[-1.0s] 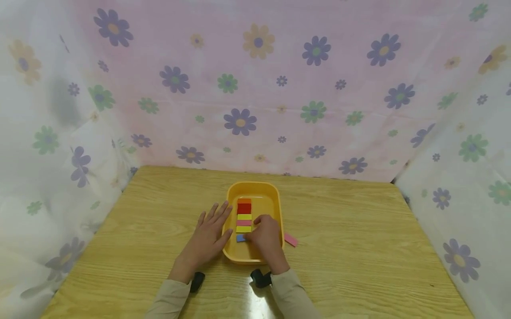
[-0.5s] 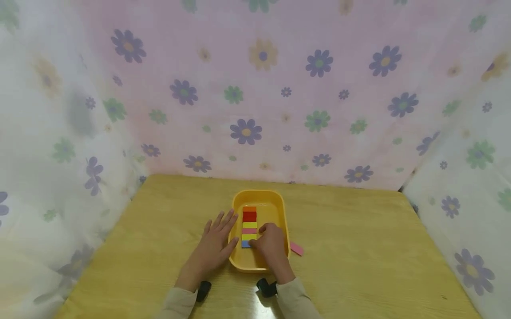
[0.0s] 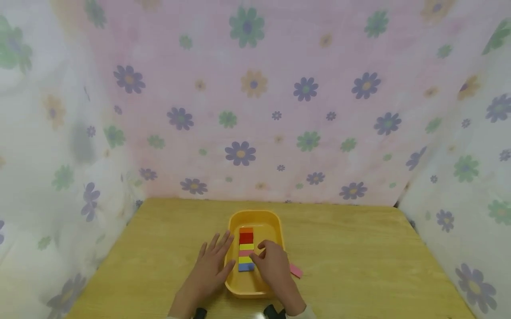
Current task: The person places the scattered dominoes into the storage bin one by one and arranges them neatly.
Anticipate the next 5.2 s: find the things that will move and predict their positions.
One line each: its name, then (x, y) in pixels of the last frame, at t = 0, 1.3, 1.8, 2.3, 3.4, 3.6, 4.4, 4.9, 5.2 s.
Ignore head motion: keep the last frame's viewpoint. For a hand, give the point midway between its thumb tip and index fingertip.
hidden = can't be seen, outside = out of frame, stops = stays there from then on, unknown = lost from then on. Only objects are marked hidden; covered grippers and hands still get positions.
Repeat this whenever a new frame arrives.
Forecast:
pink domino: (296, 271) (295, 272) (293, 268) (293, 268) (284, 261) (281, 262) (257, 256) (248, 256) (247, 265)
right hand: (248, 253) (289, 270) (289, 270) (289, 267) (279, 261) (276, 262) (252, 253) (246, 252) (246, 255)

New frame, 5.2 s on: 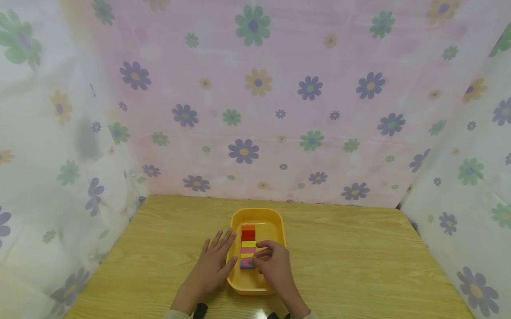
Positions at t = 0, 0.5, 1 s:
pink domino: (248, 262) (248, 273) (247, 271)
right hand: (247, 253) (246, 263) (248, 263)

